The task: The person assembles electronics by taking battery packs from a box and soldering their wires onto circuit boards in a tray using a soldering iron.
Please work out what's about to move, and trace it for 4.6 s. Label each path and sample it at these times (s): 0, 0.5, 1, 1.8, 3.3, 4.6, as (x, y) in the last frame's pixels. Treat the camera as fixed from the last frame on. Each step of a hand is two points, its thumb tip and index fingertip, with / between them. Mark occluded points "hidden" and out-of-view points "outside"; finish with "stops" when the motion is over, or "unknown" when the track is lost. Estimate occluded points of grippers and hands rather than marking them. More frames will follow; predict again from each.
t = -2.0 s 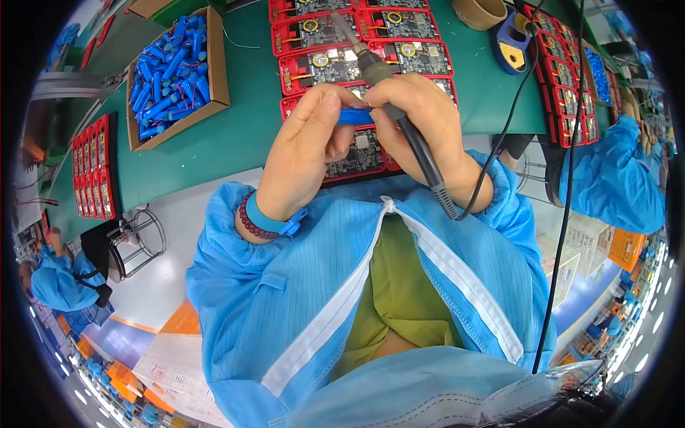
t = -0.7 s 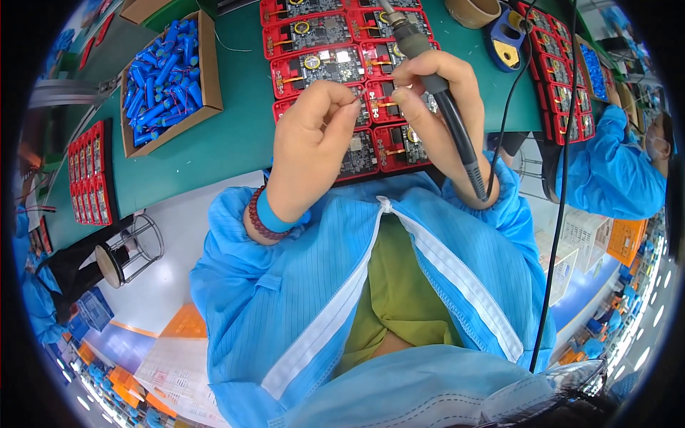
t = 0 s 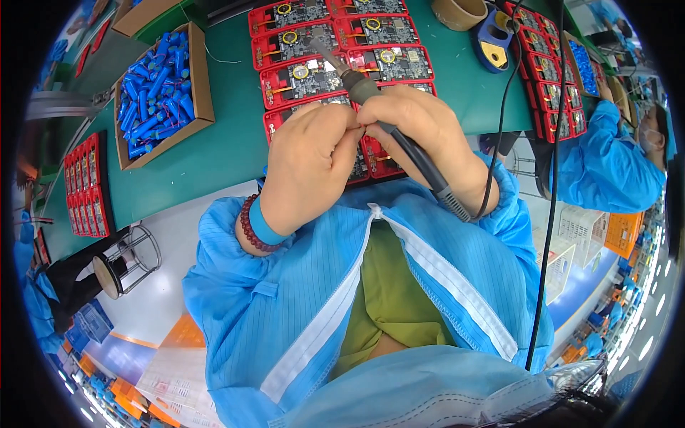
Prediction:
soldering iron: (387, 123) (537, 23) outside (375, 110) (374, 108) (450, 73)
blue battery pack: hidden hidden (267, 179) (273, 181) (274, 182) (250, 142)
left hand: (355, 134)/(352, 127) (267, 101)/(267, 101) (265, 113)/(265, 118) (282, 116)/(276, 119) (284, 114)/(279, 115) (124, 112)/(122, 107)
right hand: (379, 140)/(362, 115) outside outside (349, 114)/(346, 111) (351, 109)/(346, 108) (485, 95)/(448, 63)

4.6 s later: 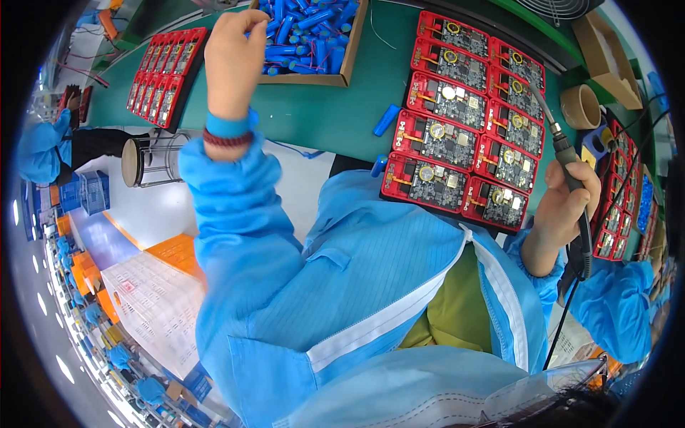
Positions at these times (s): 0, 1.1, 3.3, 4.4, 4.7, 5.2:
soldering iron: (570, 169) (492, 157) (653, 125) (526, 127) stops
blue battery pack: hidden (439, 138) (400, 117) (376, 134) stops
left hand: (264, 24)/(264, 18) (442, 139)/(445, 127) (403, 82)/(405, 83) (425, 82)/(419, 79) stops
right hand: (587, 200)/(570, 159) (458, 155)/(472, 128) unknown

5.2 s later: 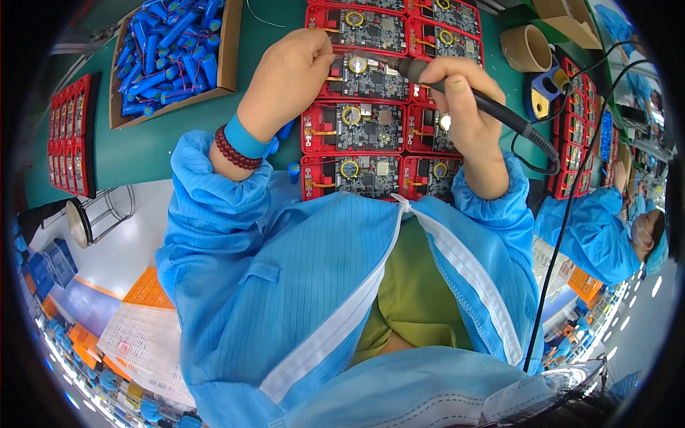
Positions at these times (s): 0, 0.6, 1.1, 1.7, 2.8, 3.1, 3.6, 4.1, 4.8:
soldering iron: (462, 90) (450, 83) (533, 106) (625, 51) (608, 92) (609, 125) (461, 148) (470, 155) (458, 154)
blue battery pack: (285, 129) (285, 131) (286, 127) hidden (303, 77) stops
blue battery pack: hidden hidden hidden hidden hidden (167, 26) (405, 152) (389, 193) (346, 141)
left hand: (326, 55)/(322, 54) (329, 53)/(322, 52) (329, 51)/(320, 51) (326, 55)/(320, 55) (192, 20)/(190, 5) (173, 37)/(164, 21) (400, 123)/(399, 127) (415, 147)/(415, 145) (420, 142)/(421, 142)
right hand: (444, 77)/(425, 77) (426, 70)/(410, 70) (531, 94)/(511, 78) unknown

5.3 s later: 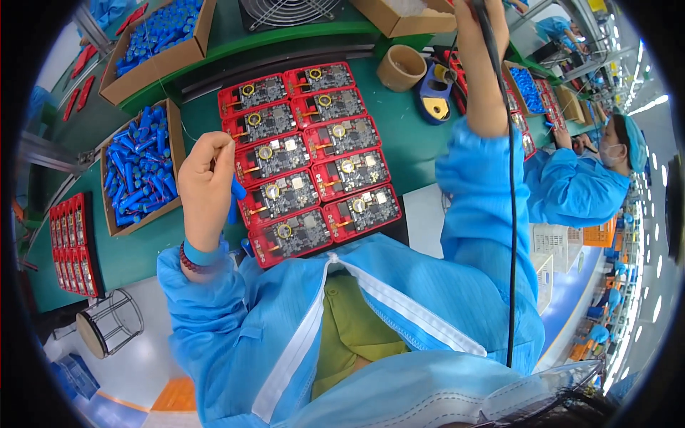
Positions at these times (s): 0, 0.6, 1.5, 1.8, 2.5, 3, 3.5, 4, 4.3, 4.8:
soldering iron: (484, 21) (372, 80) (305, 94) (311, 90) (303, 95) (330, 87) (388, 107) (396, 121) (394, 124) (397, 128)
blue battery pack: (238, 189) (227, 198) (226, 197) (227, 196) (229, 195) (230, 193) (222, 164) (216, 134) stops
left hand: (231, 145)/(232, 146) (235, 114)/(234, 113) (237, 120)/(237, 119) (237, 119)/(236, 119) (240, 119)/(236, 120) (240, 118)/(236, 119) (224, 129)/(222, 122) (130, 195)/(129, 190) (135, 193)/(135, 182) (128, 201)/(132, 185)
right hand: outside (355, 78)/(345, 81) (283, 92)/(281, 102) (290, 86)/(285, 98) (283, 91)/(279, 101) (321, 74)/(306, 82) (410, 98)/(379, 95) (415, 113)/(383, 107) (410, 117)/(381, 113) (414, 123)/(387, 118)

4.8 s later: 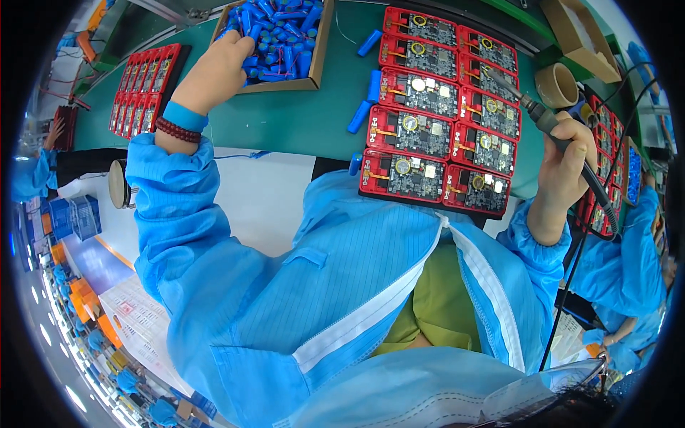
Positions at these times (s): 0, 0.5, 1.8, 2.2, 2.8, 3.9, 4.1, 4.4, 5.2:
soldering iron: (563, 141) (562, 134) (498, 125) (567, 129) (640, 83) (486, 27) stops
blue battery pack: (253, 37) (293, 59) (450, 151) (440, 122) (398, 62) (365, 76) stops
left hand: (239, 64)/(251, 50) (291, 61)/(298, 40) (458, 117)/(461, 115) (453, 86)/(459, 86) (412, 27)/(413, 28) (399, 16)/(398, 19) stops
right hand: (580, 146)/(557, 126) (579, 142)/(554, 116) (475, 120)/(488, 100) (547, 123)/(557, 109) unknown

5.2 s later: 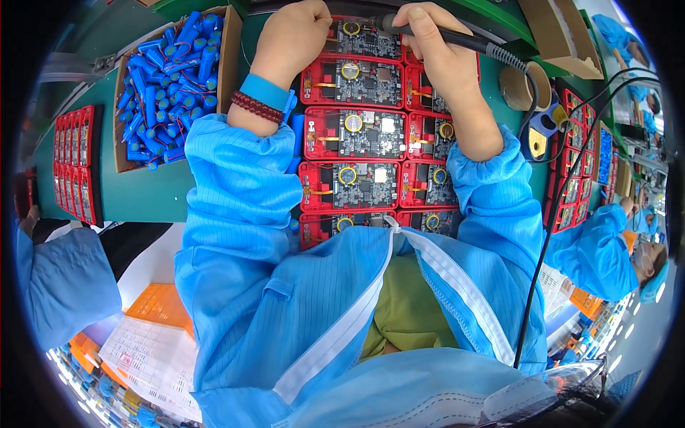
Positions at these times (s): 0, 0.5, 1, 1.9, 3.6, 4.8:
soldering iron: (441, 34) (443, 36) (443, 38) (524, 102) (547, 198) (484, 225)
blue battery pack: (292, 102) (293, 102) (292, 101) (293, 97) (302, 41) (302, 41)
blue battery pack: hidden hidden hidden hidden (297, 169) (405, 260)
left hand: (327, 18)/(322, 20) (327, 18)/(319, 22) (326, 17)/(319, 21) (326, 17)/(319, 21) (265, 146)/(278, 138) (436, 222)/(435, 219)
right hand: (411, 9)/(400, 23) (414, 8)/(402, 23) (412, 10)/(401, 24) (537, 84)/(504, 70) (557, 200)/(548, 190) (456, 219)/(477, 209)

